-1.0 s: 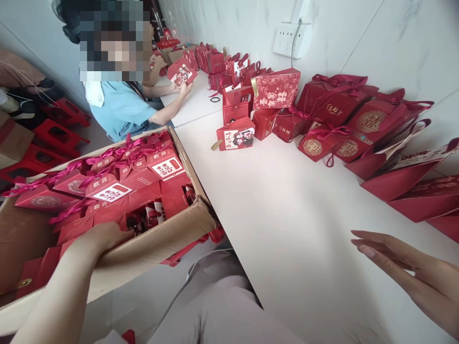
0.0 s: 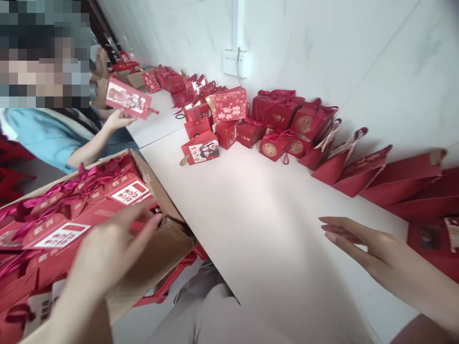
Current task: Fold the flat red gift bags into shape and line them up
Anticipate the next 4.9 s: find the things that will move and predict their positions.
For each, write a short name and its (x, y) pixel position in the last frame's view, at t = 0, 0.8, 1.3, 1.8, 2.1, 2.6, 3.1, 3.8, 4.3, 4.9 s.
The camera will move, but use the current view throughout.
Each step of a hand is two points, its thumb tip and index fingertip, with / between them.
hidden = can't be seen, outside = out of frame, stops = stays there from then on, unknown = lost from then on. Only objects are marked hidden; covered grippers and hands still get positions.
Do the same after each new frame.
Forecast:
red gift bag with clear window and white wedding card: (435, 241) outside outside (312, 208) (316, 186) (305, 171) (306, 171) (305, 175) (306, 177) (317, 171)
right hand: (327, 235)/(320, 223) outside outside (370, 226)/(370, 193) (328, 210)/(325, 192) (317, 191)/(315, 179) (316, 192)/(314, 181) (312, 194)/(315, 180) (310, 195)/(318, 180) (330, 190)/(327, 179)

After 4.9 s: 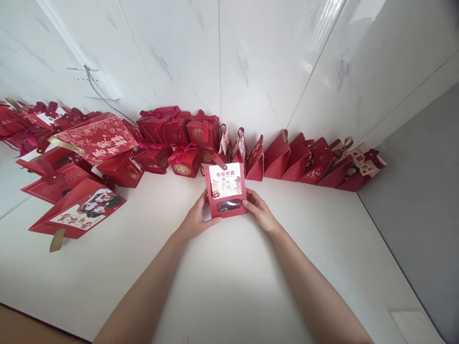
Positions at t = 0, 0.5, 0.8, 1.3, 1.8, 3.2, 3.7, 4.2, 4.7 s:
red gift bag with clear window and white wedding card: (226, 189) (196, 190) (199, 222) (215, 228) (209, 187) (225, 198) (232, 194) (227, 190) (222, 193)
left hand: (221, 218)/(212, 187) (170, 188)/(186, 185) (185, 201)/(191, 202) (185, 192)/(205, 195) (206, 200)/(219, 198) (226, 225)/(207, 196) (225, 218)/(227, 198) (209, 204)/(218, 191) (202, 195)/(222, 195)
right hand: (244, 200)/(240, 188) (249, 195)/(239, 195) (245, 198)/(237, 199) (241, 206)/(236, 205) (238, 206)/(234, 204) (240, 208)/(242, 185) (250, 197)/(228, 198) (248, 196)/(236, 196) (244, 199)/(233, 202)

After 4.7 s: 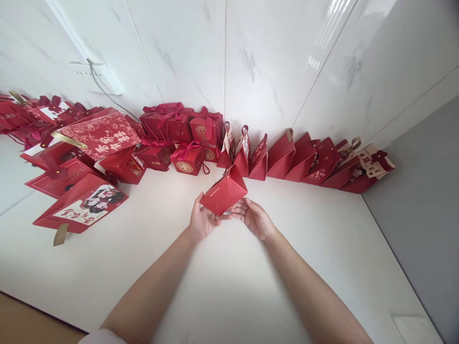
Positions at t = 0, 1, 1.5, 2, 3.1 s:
red gift bag with clear window and white wedding card: (224, 192) (229, 180) (230, 181) (230, 186) (227, 216)
left hand: (204, 193)/(224, 194) (210, 196)/(221, 192) (216, 200)/(219, 194) (216, 202)/(212, 192) (224, 214)/(218, 205)
right hand: (246, 198)/(235, 201) (252, 193)/(236, 194) (246, 197)/(238, 194) (245, 200)/(236, 195) (246, 211)/(240, 205)

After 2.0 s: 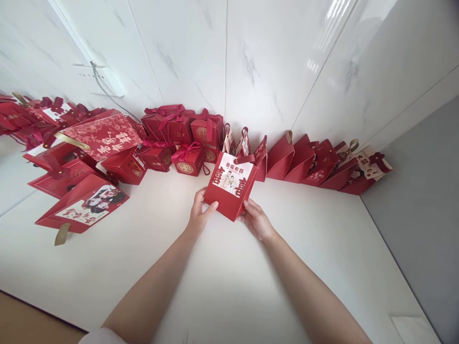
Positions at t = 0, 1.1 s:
red gift bag with clear window and white wedding card: (230, 186) (227, 216)
left hand: (217, 202)/(212, 193) (224, 214)/(219, 206)
right hand: (245, 201)/(236, 195) (246, 212)/(240, 205)

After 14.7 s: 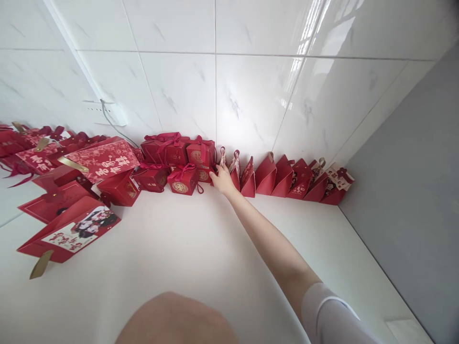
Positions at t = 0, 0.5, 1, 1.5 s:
red gift bag with cartoon couple and ribbon loop: (222, 166) (222, 174) (224, 232) (224, 237)
right hand: (212, 172)/(216, 165) (209, 187)/(222, 171) (232, 212)/(240, 220) (232, 213)/(235, 224)

